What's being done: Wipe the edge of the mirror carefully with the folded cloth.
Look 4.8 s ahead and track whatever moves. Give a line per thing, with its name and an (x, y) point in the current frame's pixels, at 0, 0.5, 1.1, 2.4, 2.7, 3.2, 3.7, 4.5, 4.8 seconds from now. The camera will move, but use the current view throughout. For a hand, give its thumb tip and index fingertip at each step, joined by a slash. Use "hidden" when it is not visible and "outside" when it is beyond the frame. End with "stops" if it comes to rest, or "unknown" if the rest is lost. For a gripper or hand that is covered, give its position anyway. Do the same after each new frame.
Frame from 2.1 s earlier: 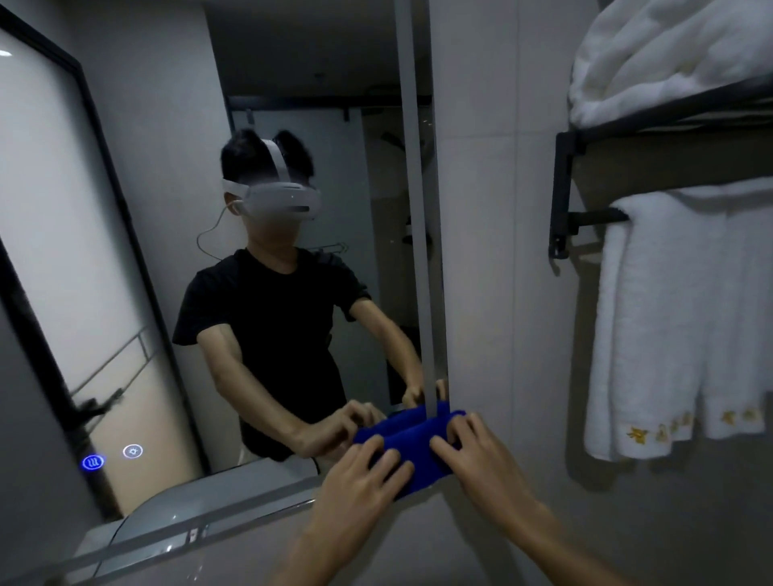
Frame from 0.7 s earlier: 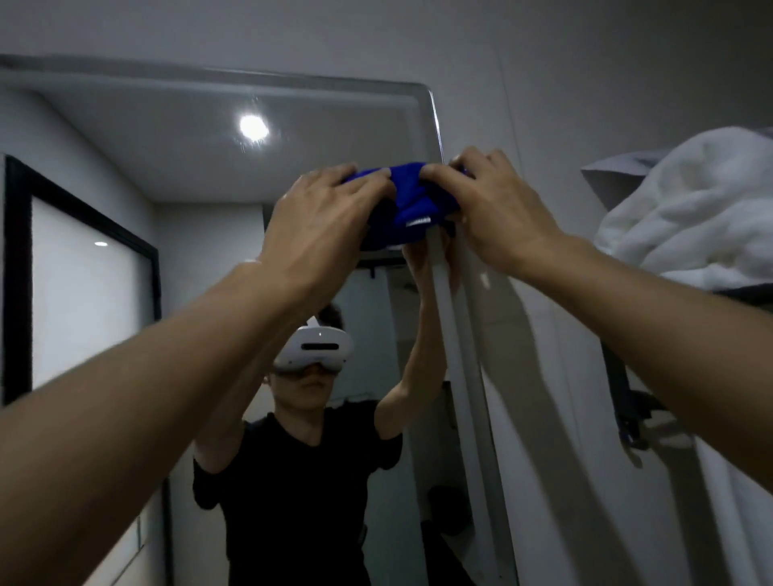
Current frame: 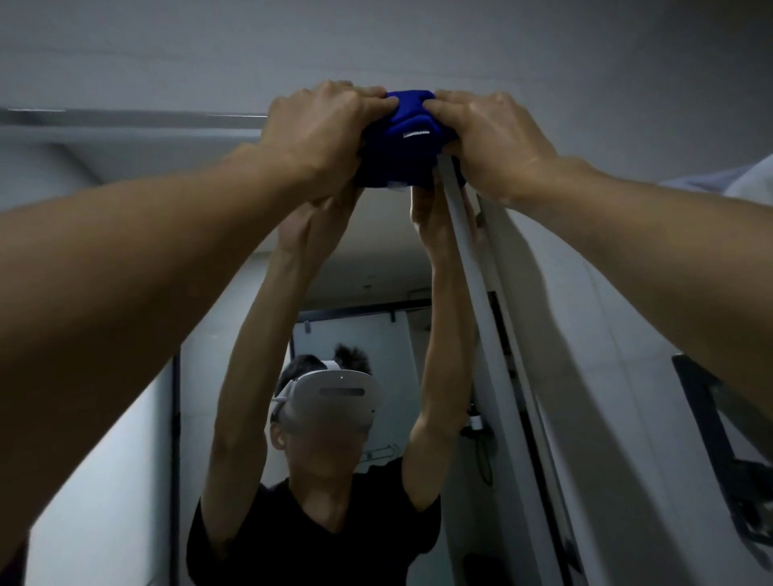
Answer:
blue cloth: (406, 123) (279, 117) (289, 226) outside outside outside (273, 242) (256, 116) (185, 114)
left hand: (369, 138)/(389, 90) (227, 138)/(248, 75) (240, 243)/(261, 197) outside outside outside (213, 288)/(245, 211) (211, 131)/(236, 77) (128, 124)/(161, 72)
right hand: (438, 134)/(421, 110) (317, 125)/(303, 104) (332, 242)/(322, 202) outside outside outside (339, 259)/(300, 197) (300, 138)/(269, 98) (232, 131)/(204, 98)

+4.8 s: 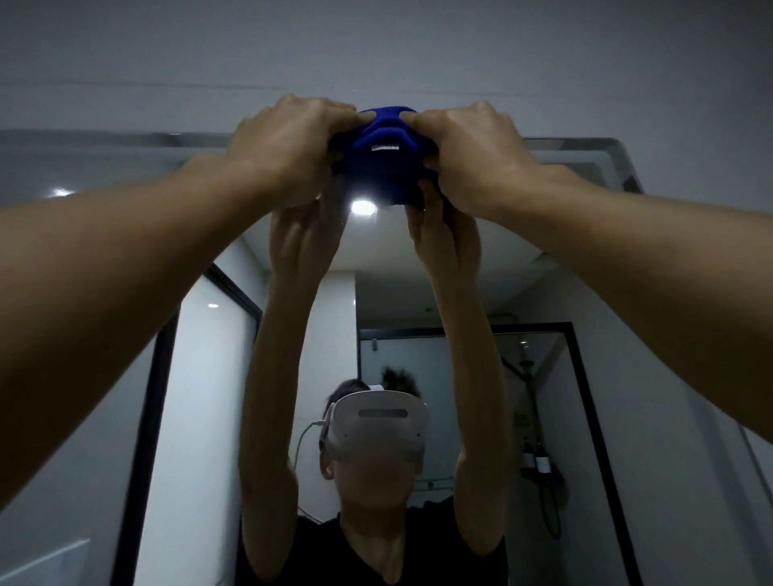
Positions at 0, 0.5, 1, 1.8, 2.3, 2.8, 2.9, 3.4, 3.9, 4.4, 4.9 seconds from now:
blue cloth: (385, 135) (319, 161) (301, 361) outside outside outside outside (304, 359) (323, 183) (309, 151) (195, 147)
left hand: (338, 144)/(370, 100) (271, 172)/(296, 131) (237, 405)/(271, 330) outside unknown
right hand: (426, 149)/(402, 122) (363, 178)/(347, 144) (352, 380)/(342, 326) outside unknown

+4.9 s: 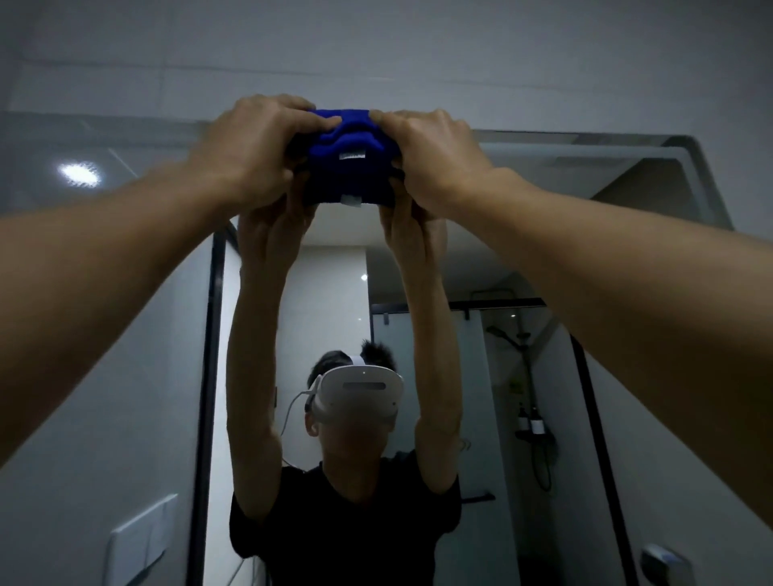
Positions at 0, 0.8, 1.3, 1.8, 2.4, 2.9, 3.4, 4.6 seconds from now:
blue cloth: (350, 140) (347, 340) outside outside outside (346, 385) (353, 189) (212, 138)
left hand: (294, 162)/(325, 109) (287, 383)/(322, 319) outside outside outside (279, 435)/(319, 371) (307, 214)/(330, 156) (173, 159)/(193, 109)
right hand: (386, 155)/(371, 118) (402, 365)/(384, 306) outside outside outside (415, 405)/(391, 353) (392, 196)/(380, 163) (245, 173)/(233, 100)

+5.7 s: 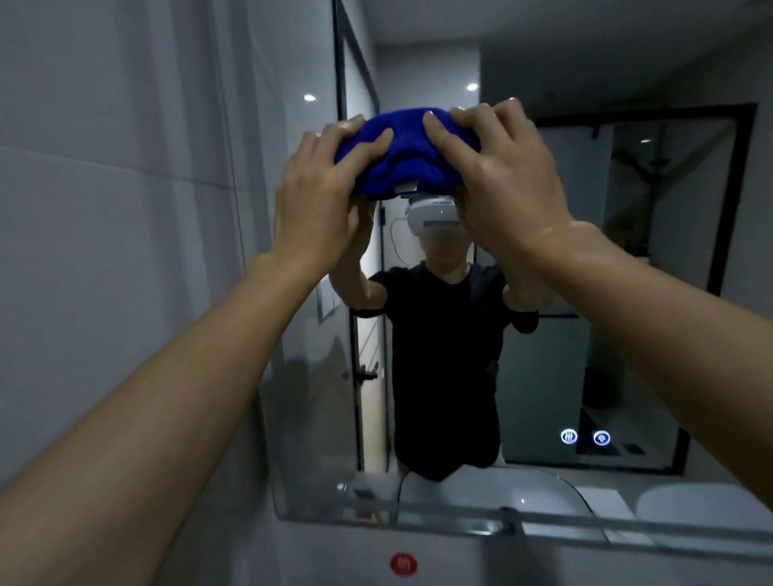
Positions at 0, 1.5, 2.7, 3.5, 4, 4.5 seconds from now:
blue cloth: (406, 151) (425, 498) outside outside outside outside
left hand: (361, 191)/(379, 137) (374, 547)/(395, 505) outside outside outside (223, 25)/outside
right hand: (459, 177)/(445, 113) (475, 535)/(456, 480) outside outside outside (300, 22)/outside

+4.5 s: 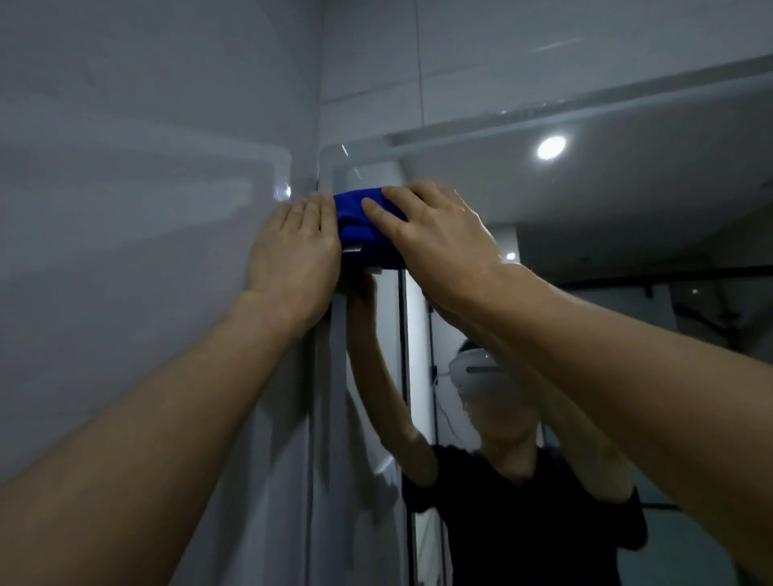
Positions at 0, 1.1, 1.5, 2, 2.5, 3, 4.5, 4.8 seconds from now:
blue cloth: (364, 224) outside outside outside (382, 372) (383, 207) (723, 189) outside
left hand: (327, 252)/(323, 188) outside outside outside (322, 397)/(337, 352) (332, 226)/(342, 193) (644, 240)/(678, 158) (696, 376)/(718, 306)
right hand: (396, 248)/(373, 188) outside outside outside (430, 388)/(394, 334) (415, 213)/(392, 170) outside/(768, 148) outside

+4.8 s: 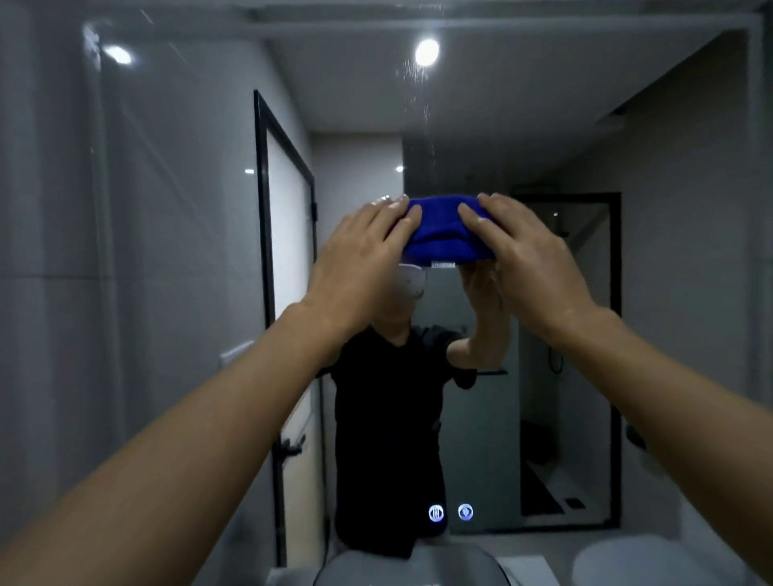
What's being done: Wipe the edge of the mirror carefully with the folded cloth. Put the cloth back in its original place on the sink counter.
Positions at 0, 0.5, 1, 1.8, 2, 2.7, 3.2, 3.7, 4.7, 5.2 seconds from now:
blue cloth: (443, 230) (444, 427) outside outside outside outside outside outside hidden hidden
left hand: (390, 261)/(407, 212) (389, 464)/(413, 409) outside outside outside outside outside outside outside unknown
right hand: (488, 255)/(474, 207) (504, 454)/(476, 406) outside outside outside outside outside outside outside unknown

